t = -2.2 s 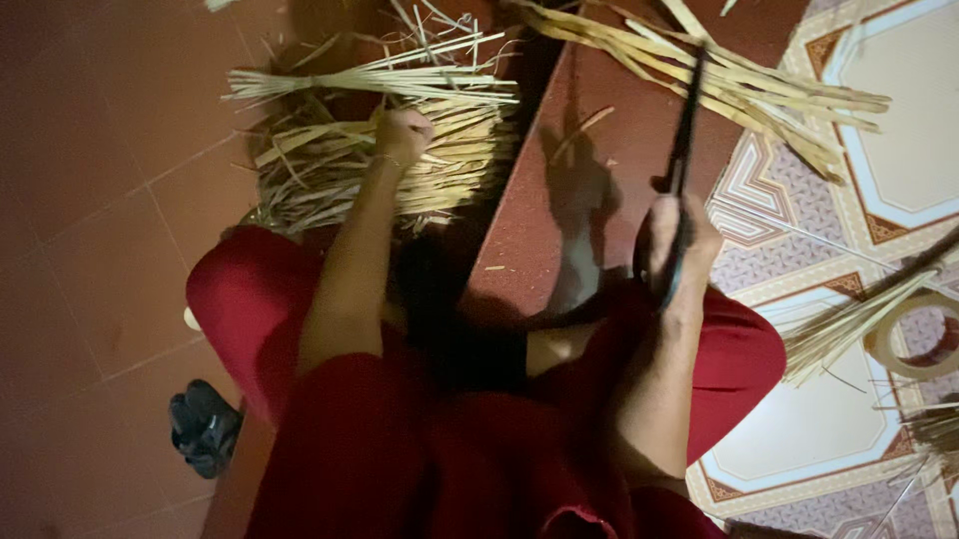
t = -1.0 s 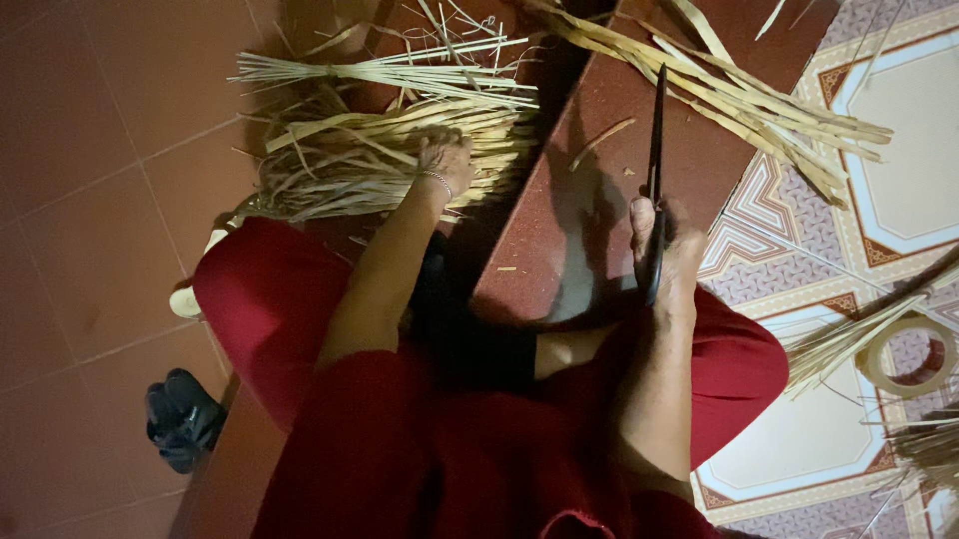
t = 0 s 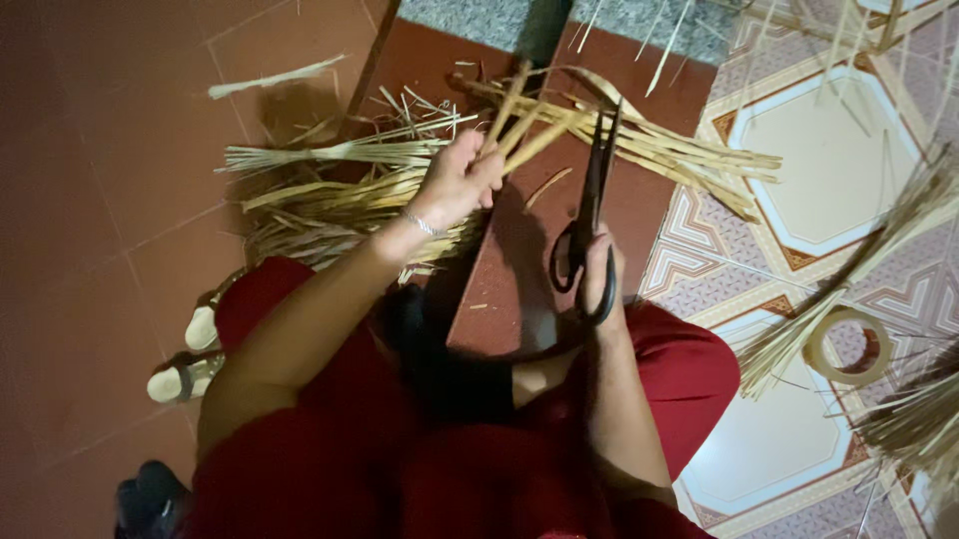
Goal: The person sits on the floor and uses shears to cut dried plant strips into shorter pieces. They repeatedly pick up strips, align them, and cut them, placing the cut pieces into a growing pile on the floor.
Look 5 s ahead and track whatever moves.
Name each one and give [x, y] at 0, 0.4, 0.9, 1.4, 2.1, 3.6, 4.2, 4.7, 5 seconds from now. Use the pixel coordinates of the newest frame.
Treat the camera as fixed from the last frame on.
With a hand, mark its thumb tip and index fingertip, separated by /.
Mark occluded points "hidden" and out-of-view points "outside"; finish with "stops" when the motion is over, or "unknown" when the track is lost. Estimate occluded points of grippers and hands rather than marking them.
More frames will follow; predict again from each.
large black shears: [589, 217] [581, 217] [571, 225] [567, 225] [582, 232] [554, 235] [557, 233] [594, 222] [610, 223]
small bunch of dried plant strips: [472, 172] [489, 198] [493, 214] [486, 205] [476, 201] [481, 212] [482, 213] [478, 218] [489, 237]
left hand: [498, 159]/[493, 160] [512, 187]/[507, 193] [523, 199]/[517, 196] [514, 189]/[512, 182] [506, 187]/[505, 169] [517, 203]/[514, 183] [516, 205]/[512, 185] [514, 198]/[519, 195] [527, 230]/[531, 223]
right hand: [603, 231]/[569, 214] [586, 245]/[570, 211] [578, 241]/[562, 221] [578, 252]/[554, 220] [586, 256]/[557, 235] [567, 256]/[545, 224] [565, 252]/[545, 234] [584, 233]/[570, 223] [565, 235]/[586, 202]

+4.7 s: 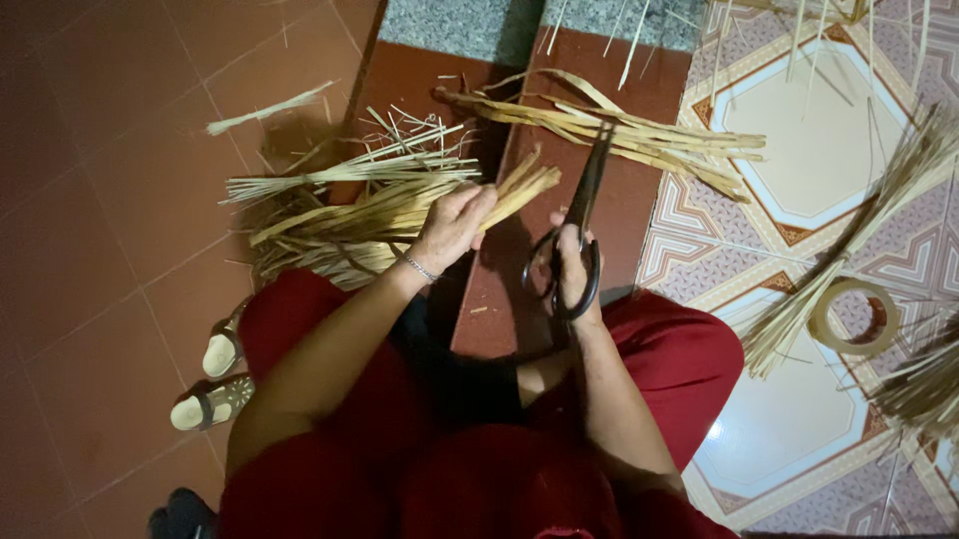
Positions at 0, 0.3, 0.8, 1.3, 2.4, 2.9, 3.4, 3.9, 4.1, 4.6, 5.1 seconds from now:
large black shears: [578, 217] [595, 217] [600, 216] [679, 216] [616, 242] [529, 228] [520, 232] [527, 228] [548, 219] stops
small bunch of dried plant strips: [465, 222] [478, 240] [492, 243] [515, 218] [373, 177] [411, 188] [413, 193] [415, 191] [409, 194] [410, 199] [405, 202]
left hand: [498, 199]/[504, 196] [513, 230]/[517, 223] [537, 236]/[542, 226] [495, 210]/[513, 216] [386, 96]/[403, 107] [450, 168]/[454, 162] [449, 175]/[452, 170] [450, 180]/[449, 183] [445, 181]/[446, 180] [442, 195]/[441, 194] [434, 190]/[431, 195]
right hand: [569, 228]/[555, 220] [550, 232]/[569, 198] [553, 233]/[578, 205] [622, 219]/[653, 196] [599, 228]/[624, 207] [539, 238]/[524, 238] [530, 239]/[514, 257] [550, 228]/[511, 248] [567, 225]/[530, 229] [562, 229]/[539, 231] [557, 235]/[549, 220]

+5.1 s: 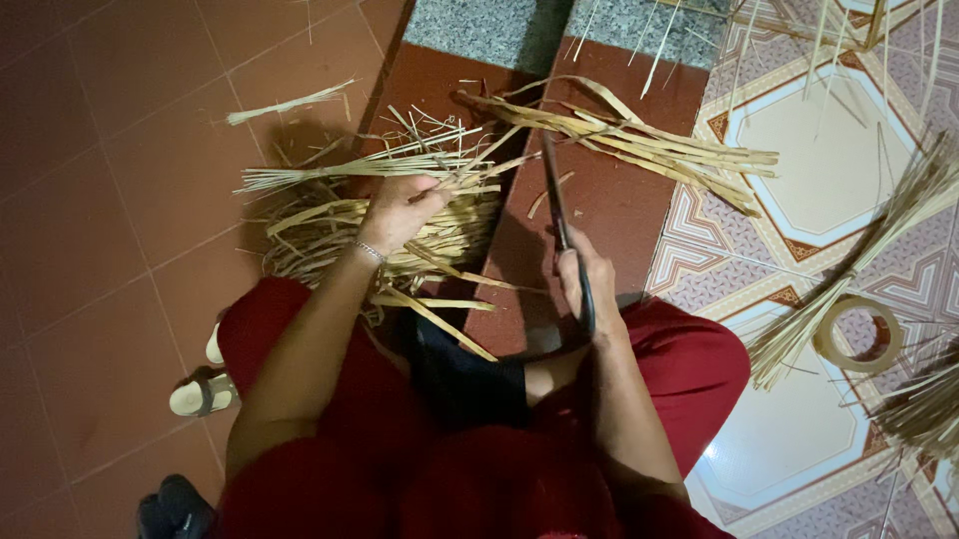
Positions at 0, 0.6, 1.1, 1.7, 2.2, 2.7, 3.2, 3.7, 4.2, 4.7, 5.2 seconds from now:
large black shears: [562, 232] [566, 232] [734, 249] [852, 286] [836, 259] [703, 234] [695, 234] [694, 238] [684, 222] [679, 222] [671, 226]
small bunch of dried plant strips: [420, 205] [423, 206] [461, 146] [844, 22] [638, 95] [656, 111] [656, 111] hidden hidden hidden hidden
short curved strip offcut: [542, 195] [542, 195] [542, 195] [542, 195] [542, 195] [542, 195] [542, 195] [553, 172] hidden hidden hidden
left hand: [447, 195]/[444, 199] [449, 195]/[446, 197] [466, 96]/[446, 121] outside [525, 62]/[542, 70] [572, 103]/[571, 89] [582, 138]/[582, 141] [516, 179]/[562, 167] [421, 183]/[429, 173] [427, 210]/[424, 192] [420, 204]/[423, 183]
right hand: [568, 245]/[559, 229] [576, 239]/[554, 241] [780, 261]/[716, 228] [890, 321]/[833, 260] [875, 280]/[803, 244] [694, 227]/[697, 232] [688, 229]/[695, 232] [682, 235]/[685, 234] [670, 220]/[672, 229] [663, 219]/[671, 222] [658, 223]/[670, 221]

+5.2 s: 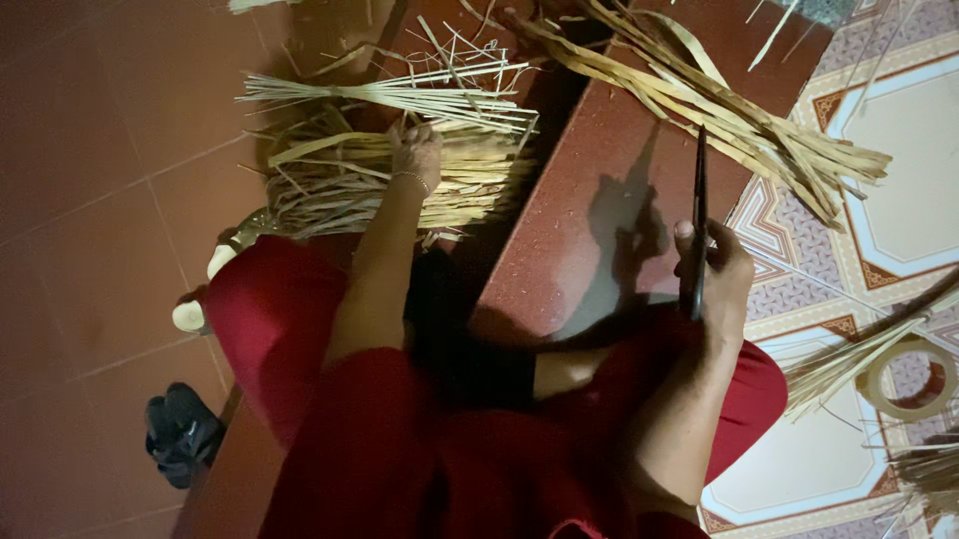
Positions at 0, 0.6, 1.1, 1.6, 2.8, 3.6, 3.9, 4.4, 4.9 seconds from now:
large black shears: [698, 228] [671, 227] [696, 200] [726, 221] [653, 215] [622, 212] [613, 214] [620, 211] [596, 219]
small bunch of dried plant strips: hidden [438, 134] [540, 191] [549, 200] [550, 176] [513, 199] stops
left hand: [429, 157]/[436, 134] [437, 142]/[438, 141] [588, 201]/[592, 194] [590, 200]/[596, 192] [590, 183]/[584, 170] [547, 186]/[551, 183] [550, 182]/[554, 191] [548, 185]/[551, 197] [554, 172]/[565, 170]
right hand: [684, 224]/[699, 220] [654, 226]/[670, 216] [640, 226]/[671, 195] [658, 236]/[711, 195] [664, 254]/[626, 202] [635, 243]/[619, 190] [622, 234]/[614, 191] [636, 228]/[602, 213] [602, 244]/[597, 203]

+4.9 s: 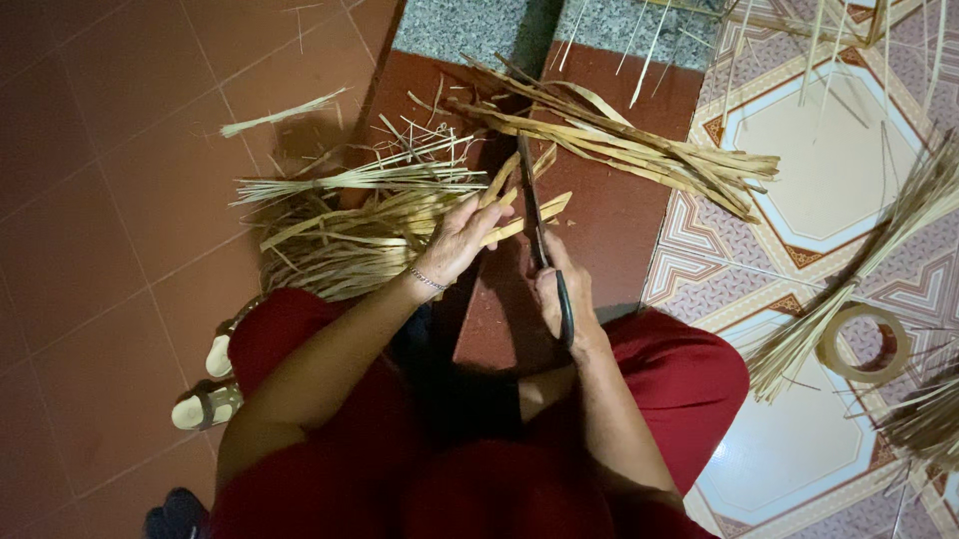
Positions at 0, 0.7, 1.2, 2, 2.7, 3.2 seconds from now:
large black shears: [538, 243] [595, 228] [620, 223] [604, 223] [646, 231] [578, 237]
small bunch of dried plant strips: [468, 234] [473, 233] [492, 260] [494, 269] [486, 181] [424, 160]
left hand: [497, 208]/[508, 206] [506, 214]/[517, 221] [517, 249]/[518, 251] [535, 256]/[532, 246] [465, 134]/[481, 143] [363, 81]/[378, 81]
right hand: [545, 263]/[538, 229] [598, 243]/[573, 226] [563, 236]/[602, 199] [554, 240]/[587, 205] [593, 246]/[624, 211] [545, 273]/[558, 237]

